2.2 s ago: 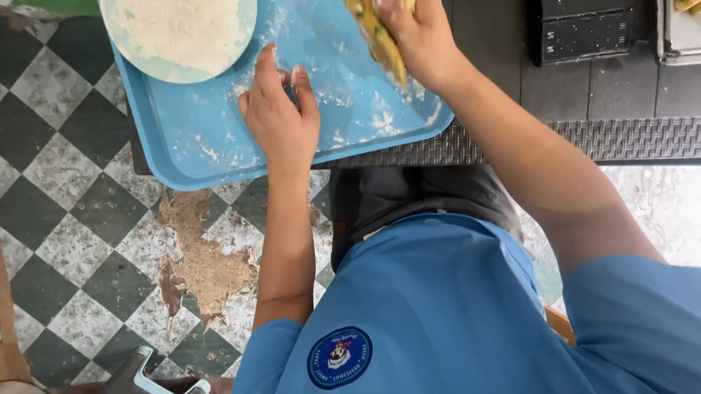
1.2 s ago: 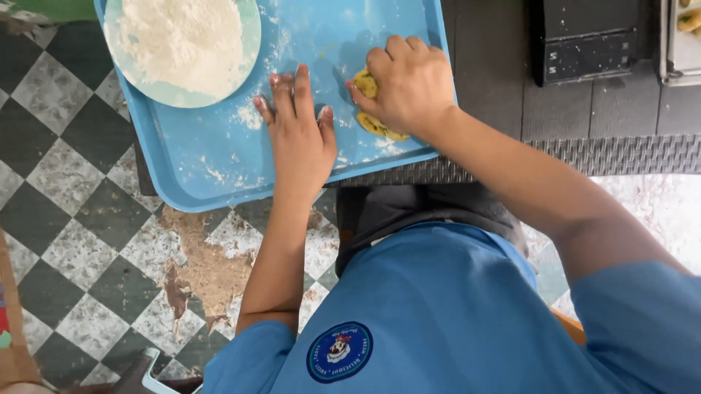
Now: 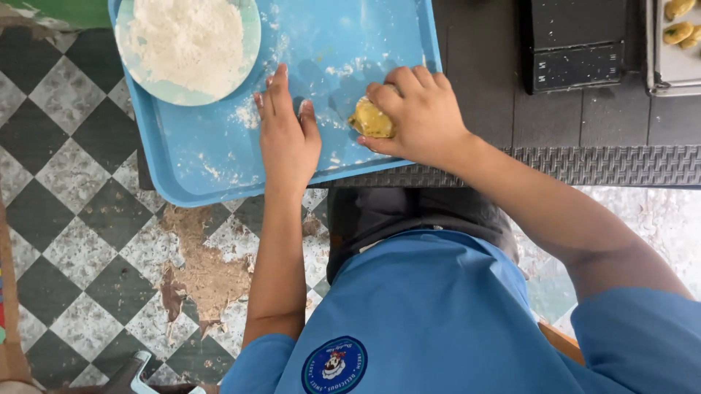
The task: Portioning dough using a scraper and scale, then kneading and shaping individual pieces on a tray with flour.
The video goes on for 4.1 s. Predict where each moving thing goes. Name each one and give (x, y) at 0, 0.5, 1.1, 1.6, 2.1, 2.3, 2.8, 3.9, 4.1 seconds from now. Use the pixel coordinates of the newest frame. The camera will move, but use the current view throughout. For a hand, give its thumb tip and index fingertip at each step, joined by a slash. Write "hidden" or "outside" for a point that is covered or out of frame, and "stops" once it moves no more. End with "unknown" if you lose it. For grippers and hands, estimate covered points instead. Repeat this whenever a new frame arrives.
small yellow herb dough piece: (378, 116) (356, 33) (316, 110) (319, 109) (323, 107) (319, 18) (328, 113) (365, 69) (363, 74)
left hand: (305, 102)/(284, 68) (298, 100)/(276, 66) (254, 101)/(233, 64) (240, 121)/(214, 83) (236, 141)/(210, 101) (248, 123)/(228, 90) (261, 111)/(241, 77) (280, 95)/(272, 64) (288, 93)/(278, 61)
right hand: (356, 138)/(375, 94) (347, 56)/(367, 33) (313, 129)/(294, 83) unknown

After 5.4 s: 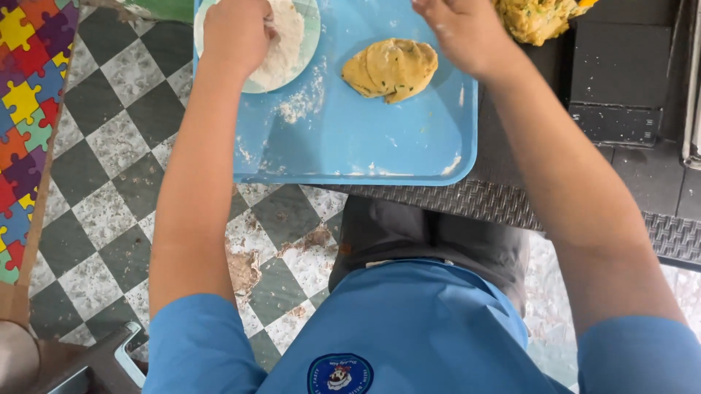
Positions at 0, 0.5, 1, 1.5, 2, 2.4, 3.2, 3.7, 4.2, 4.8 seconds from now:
small yellow herb dough piece: (390, 69) (390, 69) (390, 69) (371, 69) (376, 63) (371, 48) (391, 85) (391, 107) (391, 93) (380, 100)
left hand: (262, 30)/(252, 36) (370, 36)/(362, 43) unknown

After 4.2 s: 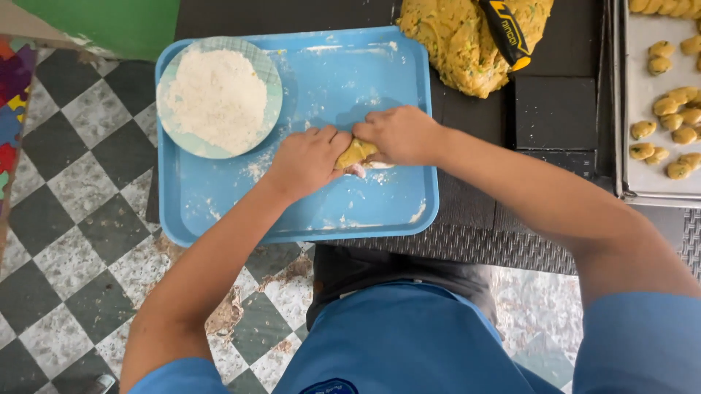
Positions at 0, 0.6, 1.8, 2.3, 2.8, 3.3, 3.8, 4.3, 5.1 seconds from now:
small yellow herb dough piece: (357, 151) (344, 176) (327, 151) (337, 166) (349, 164) (341, 163) (345, 164) (361, 156) (352, 153)
left hand: (358, 174)/(340, 146) (313, 182)/(307, 158) (291, 170)/(275, 139) (335, 194)/(314, 160) (325, 189)/(314, 158) (322, 186)/(309, 156) (326, 190)/(302, 157) (333, 155)/(326, 133) (345, 165)/(341, 151)
right hand: (368, 163)/(362, 140) (319, 125)/(330, 105) (326, 195)/(317, 164) (344, 184)/(348, 139) (366, 95)/(361, 97) (369, 143)/(357, 141) (394, 163)/(361, 142) (391, 148)/(390, 129) (356, 117)/(346, 106)

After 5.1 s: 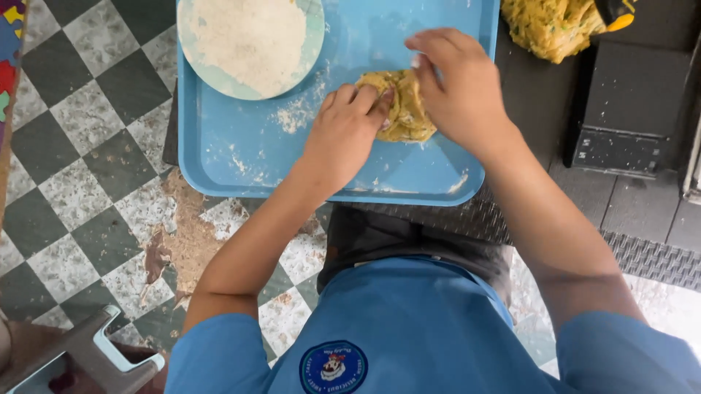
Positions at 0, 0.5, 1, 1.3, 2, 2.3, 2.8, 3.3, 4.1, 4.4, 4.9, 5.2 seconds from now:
small yellow herb dough piece: (399, 106) (382, 112) (384, 107) (389, 112) (393, 67) (393, 101) (399, 104) (396, 107) (400, 106) (382, 105) (379, 109) (367, 85)
left hand: (386, 120)/(384, 103) (353, 141)/(349, 125) (350, 140)/(345, 136) (350, 147)/(343, 147) (348, 151)/(335, 155) (347, 148)/(336, 157) (331, 142)/(332, 137) (243, 71)/(240, 67) (327, 44)/(333, 38) (305, 91)/(310, 66) (375, 165)/(377, 124) (366, 153)/(368, 135)
right hand: (412, 64)/(403, 48) (355, 115)/(372, 96) (356, 72)/(378, 78) (356, 80)/(379, 84) (364, 97)/(378, 64) (393, 105)/(382, 92) (335, 101)/(365, 92) (429, 46)/(425, 39) (412, 137)/(424, 59) (389, 141)/(406, 69) (350, 76)/(373, 53) (322, 75)/(346, 38)

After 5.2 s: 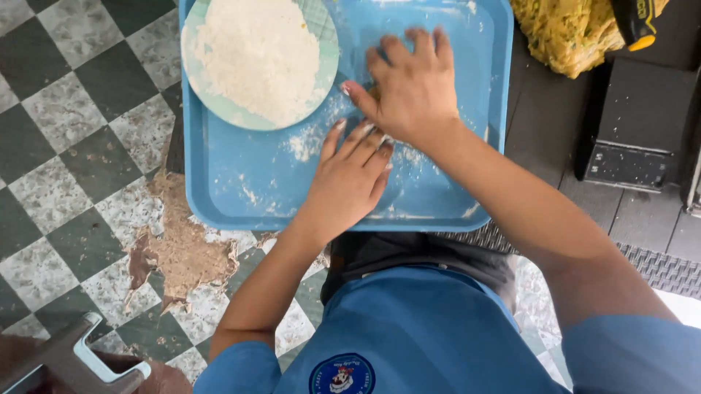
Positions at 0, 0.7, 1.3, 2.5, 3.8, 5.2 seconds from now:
small yellow herb dough piece: (394, 98) (403, 95) (435, 118) (423, 111) (430, 123) (428, 110)
left hand: (387, 166)/(390, 148) (390, 167)/(386, 151) (385, 148)/(403, 121) (386, 149)/(401, 116) (406, 166)/(419, 145) (388, 162)/(401, 121)
right hand: (347, 87)/(370, 48) (352, 33)/(378, 41) (403, 179)/(407, 143) (443, 140)/(435, 113) (437, 111)/(453, 79) (439, 140)/(430, 139)

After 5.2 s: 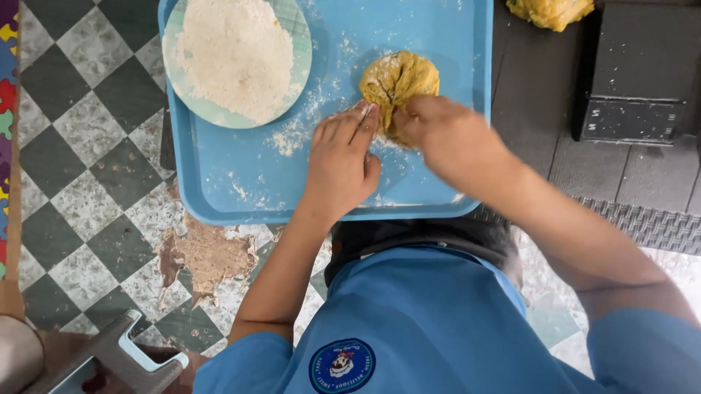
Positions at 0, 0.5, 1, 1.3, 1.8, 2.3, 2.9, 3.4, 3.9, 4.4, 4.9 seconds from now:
small yellow herb dough piece: (400, 92) (394, 126) (392, 103) (401, 86) (370, 129) (344, 108) (361, 115) (376, 102) (393, 88) (404, 99) (415, 112)
left hand: (369, 149)/(378, 106) (348, 143)/(349, 116) (334, 153)/(336, 117) (340, 151)/(346, 121) (325, 149)/(332, 120) (316, 160)/(294, 109) (323, 160)/(309, 113) (325, 155)/(314, 107) (327, 152)/(316, 107) (328, 148)/(321, 103) (328, 140)/(306, 104)
right hand: (415, 122)/(408, 122) (357, 92)/(367, 50) (348, 111)/(379, 87) (385, 41)/(386, 46) (365, 165)/(342, 108) (336, 122)/(330, 88) (353, 121)/(358, 89) unknown

